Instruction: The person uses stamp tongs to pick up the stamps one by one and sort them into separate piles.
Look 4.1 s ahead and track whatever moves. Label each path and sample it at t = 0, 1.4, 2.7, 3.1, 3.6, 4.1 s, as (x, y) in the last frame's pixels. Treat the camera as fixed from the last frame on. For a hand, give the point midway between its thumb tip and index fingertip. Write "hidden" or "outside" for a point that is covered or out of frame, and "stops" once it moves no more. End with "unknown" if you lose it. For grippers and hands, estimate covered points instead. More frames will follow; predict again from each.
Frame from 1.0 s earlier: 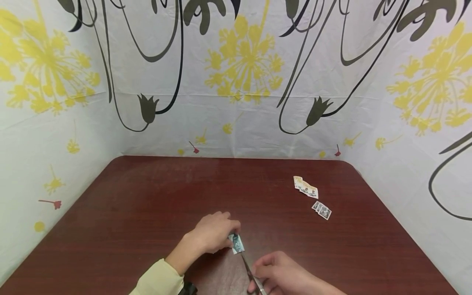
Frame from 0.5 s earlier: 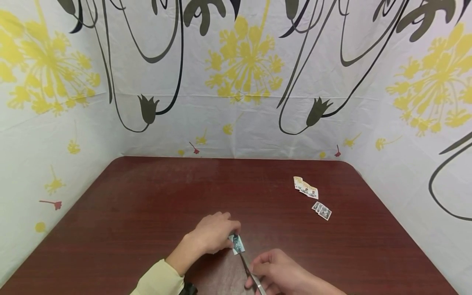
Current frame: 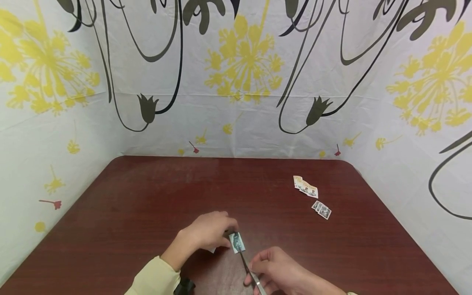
metal stamp tongs: (251, 273) (253, 271) (262, 262) (266, 259) (274, 255) (280, 254)
teal postage stamp: (237, 243) (239, 239) (257, 228) (263, 226) (274, 224) (282, 224)
left hand: (236, 241) (221, 240) stops
right hand: (252, 270) (254, 267) (264, 258) (269, 256) (275, 251) (282, 250)

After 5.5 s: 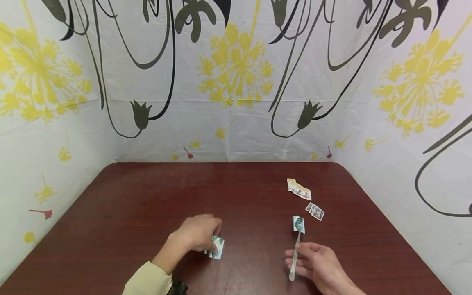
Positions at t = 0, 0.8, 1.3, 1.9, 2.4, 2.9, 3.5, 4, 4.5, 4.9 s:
metal stamp tongs: (296, 252) (307, 252) (302, 247) (296, 241) (293, 233) (287, 224) (283, 218) (277, 211) (272, 206) (268, 202)
teal postage stamp: (299, 224) (310, 226) (304, 221) (296, 214) (292, 207) (285, 199) (281, 194) (275, 190) (271, 186) (267, 184)
right hand: (298, 248) (308, 249) (304, 244) (297, 237) (294, 229) (289, 220) (285, 214) (279, 206) (274, 202) (271, 198)

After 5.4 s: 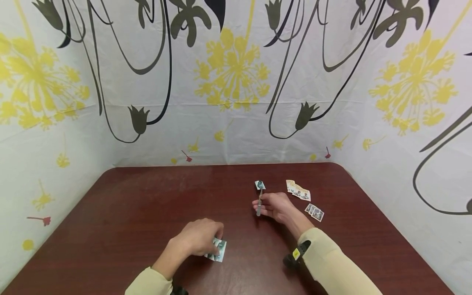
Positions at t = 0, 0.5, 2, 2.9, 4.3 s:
metal stamp tongs: (260, 201) (255, 201) (259, 209) (250, 247) (237, 278)
left hand: (221, 247) (221, 247) (225, 246) (221, 237) (222, 236)
right hand: (262, 198) (258, 197) (260, 207) (249, 241) (238, 270)

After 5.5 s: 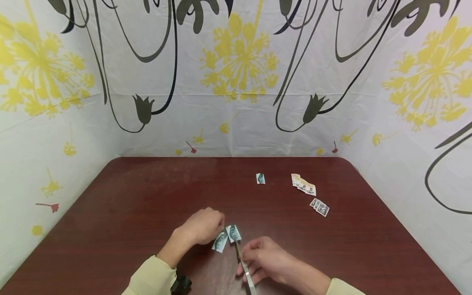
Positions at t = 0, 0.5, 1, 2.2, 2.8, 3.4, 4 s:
metal stamp tongs: (244, 265) (247, 259) (250, 254) (257, 238) (262, 228) (268, 218) (272, 208)
teal postage stamp: (233, 234) (238, 228) (242, 224) (253, 211) (259, 202) (266, 194) (269, 187)
right hand: (245, 260) (247, 254) (249, 249) (258, 233) (264, 224) (270, 214) (275, 204)

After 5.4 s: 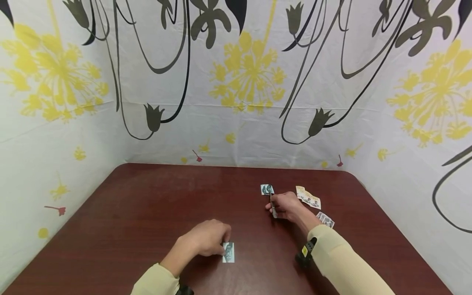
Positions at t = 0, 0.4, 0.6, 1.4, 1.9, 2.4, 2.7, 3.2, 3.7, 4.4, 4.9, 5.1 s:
metal stamp tongs: (272, 204) (274, 205) (275, 203) (266, 234) (260, 268) (256, 284) (254, 282) (250, 279) (251, 277) (259, 266) (263, 254) (266, 248)
teal postage stamp: (229, 252) (229, 252) (228, 252) (231, 251) (233, 251) (232, 250) (233, 250) (232, 251) (233, 250) (244, 234) (253, 224) (258, 218)
right hand: (274, 200) (276, 202) (278, 205) (265, 229) (260, 264) (258, 279) (255, 279) (252, 278) (253, 276) (260, 262) (264, 250) (266, 244)

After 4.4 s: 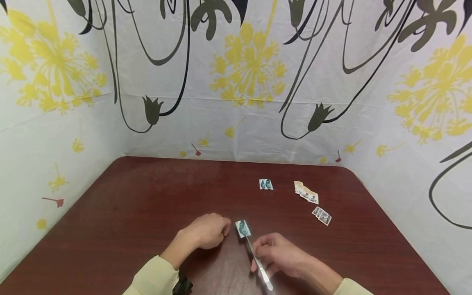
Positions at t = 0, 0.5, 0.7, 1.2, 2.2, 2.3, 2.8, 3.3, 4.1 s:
metal stamp tongs: (257, 260) (261, 248) (264, 242) (273, 230) (281, 209) (280, 205) (278, 200) (278, 201) (275, 223)
teal postage stamp: (243, 229) (252, 218) (256, 213) (266, 203) (276, 188) stops
right hand: (258, 256) (262, 244) (264, 238) (273, 226) (282, 205) (281, 203) (279, 196) (279, 198) (278, 218)

